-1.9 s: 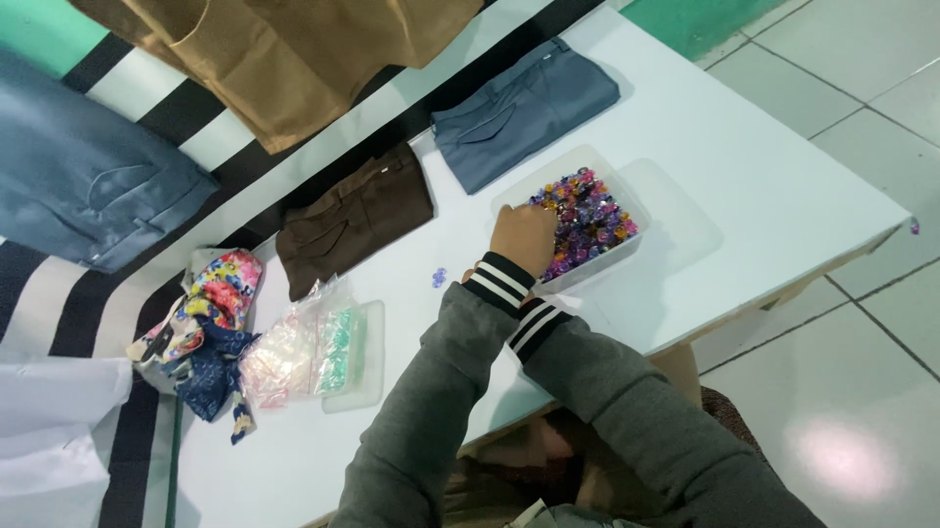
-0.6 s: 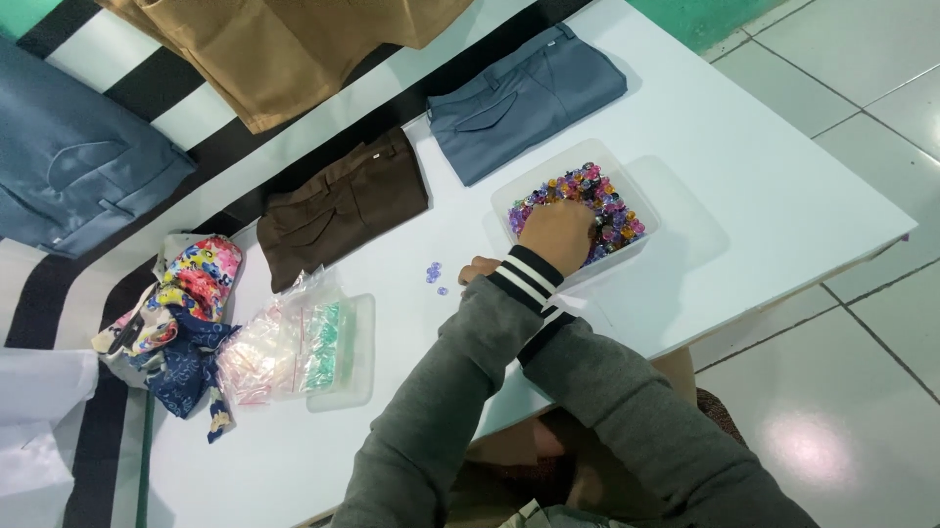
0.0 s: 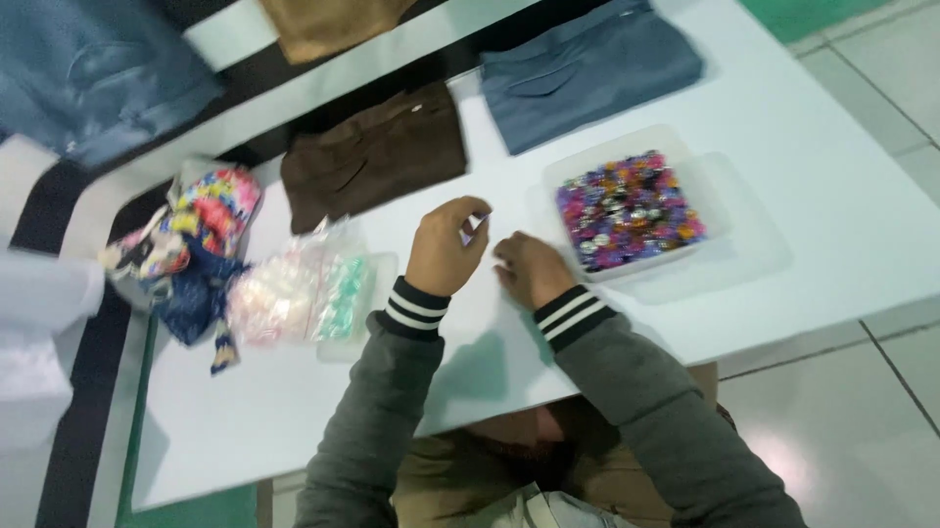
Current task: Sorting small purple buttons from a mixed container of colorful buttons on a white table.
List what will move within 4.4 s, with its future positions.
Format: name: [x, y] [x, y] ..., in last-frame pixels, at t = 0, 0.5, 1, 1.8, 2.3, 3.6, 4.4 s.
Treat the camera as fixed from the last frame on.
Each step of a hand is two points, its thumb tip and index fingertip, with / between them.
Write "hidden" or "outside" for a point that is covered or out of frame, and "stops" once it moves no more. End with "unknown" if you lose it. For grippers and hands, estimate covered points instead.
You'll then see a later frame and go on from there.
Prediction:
small purple button: [468, 229] [448, 266] [468, 257] stops
left hand: [481, 224]/[490, 210] [446, 263]/[449, 252] [442, 267]/[447, 256] [450, 296]/[446, 277] [357, 421]/[335, 392] [241, 352]/[242, 354] [353, 242]/[346, 231]
right hand: [498, 266]/[497, 255] [453, 267]/[462, 252] [458, 260]/[454, 252] [477, 270]/[474, 254] [400, 442]/[379, 403] [274, 415]/[278, 387] [331, 237]/[339, 216]

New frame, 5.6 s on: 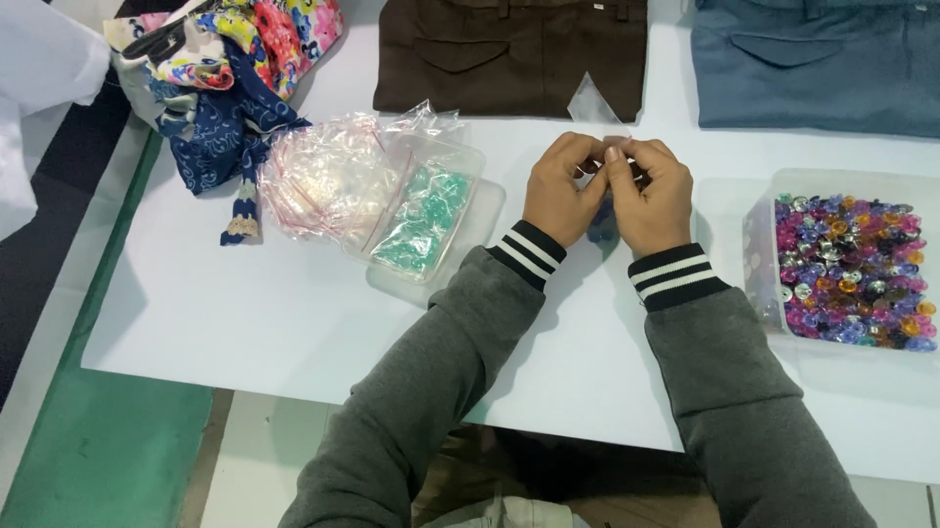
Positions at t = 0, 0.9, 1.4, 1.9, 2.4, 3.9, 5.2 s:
small clear zip bag: [595, 111] [601, 114] [588, 122] [612, 127] [618, 154] [591, 145] [603, 158]
small purple button: [606, 213] [606, 213] [606, 213] [606, 213] hidden hidden [653, 144]
left hand: [615, 163]/[609, 161] [614, 162]/[611, 155] [616, 167]/[616, 162] [604, 148]/[599, 157] [612, 172]/[605, 184] [607, 164]/[590, 115] [616, 177]/[608, 129]
right hand: [612, 143]/[603, 150] [626, 146]/[611, 144] [623, 150]/[610, 152] [633, 145]/[614, 154] [625, 154]/[620, 154] [600, 213]/[610, 194] [647, 149]/[656, 138]

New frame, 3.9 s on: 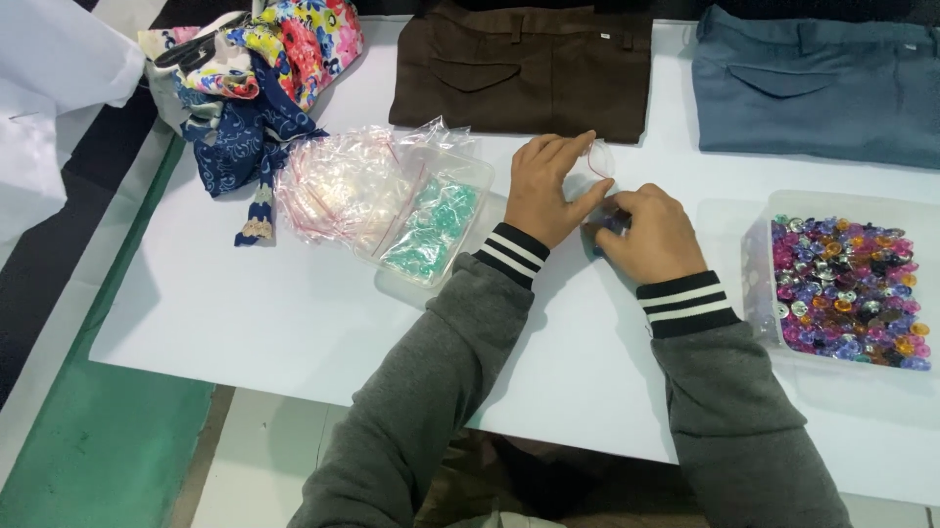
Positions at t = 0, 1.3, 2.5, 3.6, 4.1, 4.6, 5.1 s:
small clear zip bag: [593, 164] [605, 177] [596, 175] [616, 189] [607, 176] [585, 163] [588, 165]
small purple button: [601, 235] [601, 235] [602, 234] [631, 182] hidden hidden hidden
left hand: [609, 182]/[593, 136] [617, 195]/[610, 150] [614, 189]/[599, 149] [632, 209]/[627, 162] [622, 195]/[608, 153] [605, 176]/[585, 140] [608, 180]/[588, 144]
right hand: [601, 229]/[611, 212] [646, 169]/[656, 159] [617, 240]/[605, 229] [637, 179]/[647, 153] [639, 176]/[632, 175] [575, 258]/[584, 247] [595, 253]/[586, 244]

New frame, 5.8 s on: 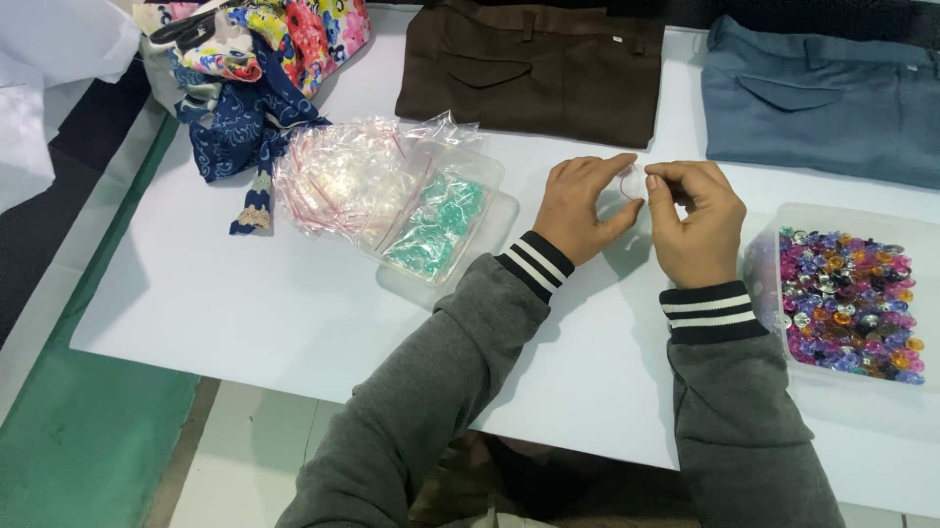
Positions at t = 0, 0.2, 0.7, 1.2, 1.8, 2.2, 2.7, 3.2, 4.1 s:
small clear zip bag: [624, 188] [625, 191] [642, 185] [592, 171] [606, 185] [607, 191] [627, 193] [635, 196] [591, 185]
left hand: [638, 203]/[633, 157] [639, 209]/[636, 162] [633, 197]/[646, 166] [579, 153]/[596, 146] [586, 173]/[586, 168] [582, 181]/[578, 176] [598, 187]/[592, 181] [598, 191]/[594, 189] [570, 190]/[573, 174]
right hand: [656, 173]/[646, 172] [651, 190]/[654, 161] [666, 171]/[660, 163] [611, 198]/[608, 184] [640, 198]/[637, 179] [631, 202]/[625, 197] [630, 208]/[632, 196] [652, 205]/[658, 182] [602, 207]/[603, 207]

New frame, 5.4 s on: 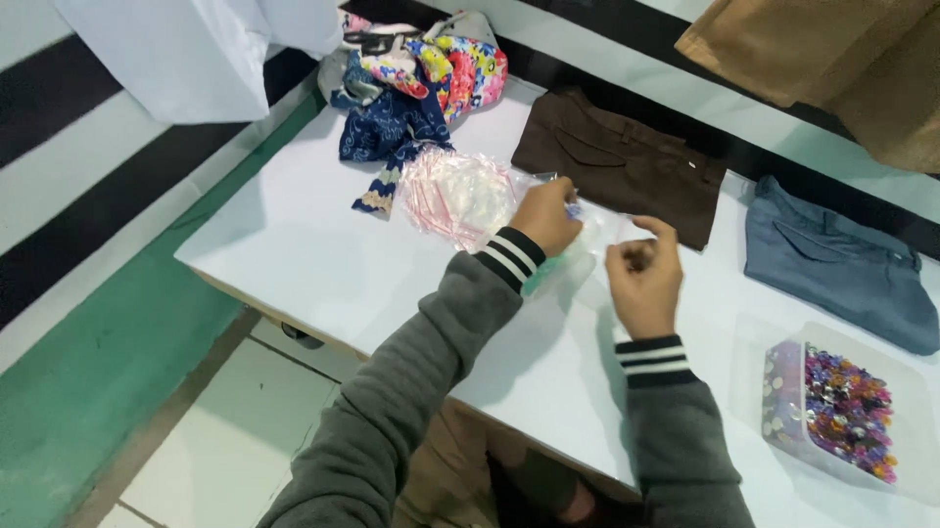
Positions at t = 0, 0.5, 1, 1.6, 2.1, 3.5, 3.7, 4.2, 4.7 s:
small clear zip bag: [570, 205] [566, 199] [555, 198] [552, 206] stops
left hand: [574, 219]/[572, 203] [552, 211]/[556, 186] [541, 205]/[543, 202] [608, 192]/[617, 183] [628, 318]/[634, 284] [867, 384]/[871, 356] [832, 370]/[822, 346] [804, 362]/[796, 353] [813, 366]/[794, 358]
right hand: [617, 249]/[636, 221] [584, 229]/[600, 191] [572, 228]/[572, 245] [646, 217]/[647, 199] [645, 274]/[676, 258] outside [884, 400]/[882, 374] [826, 373]/[817, 354] [827, 377]/[824, 345]

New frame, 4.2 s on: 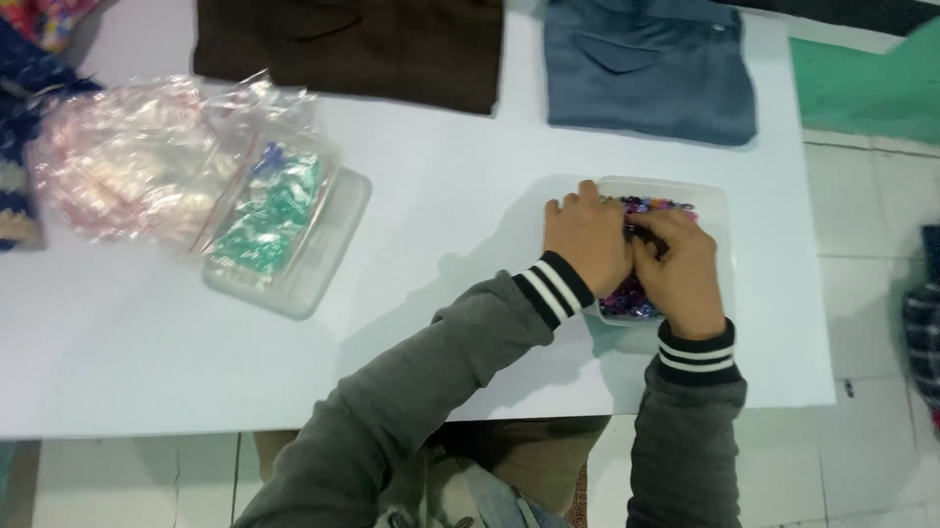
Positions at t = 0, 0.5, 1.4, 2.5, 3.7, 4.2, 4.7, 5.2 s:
left hand: [612, 237]/[607, 225] [619, 241]/[606, 231] [605, 224]/[607, 209] [612, 235]/[612, 211] [637, 217]/[646, 202] [627, 216]/[638, 203] [634, 219]/[646, 207] [646, 217]/[668, 205]
right hand: [635, 239]/[625, 220] [634, 247]/[627, 213] [636, 250]/[630, 222] [651, 238]/[640, 223] [676, 235]/[689, 202] [661, 239]/[662, 217] [668, 234]/[664, 206] [674, 233]/[668, 210]

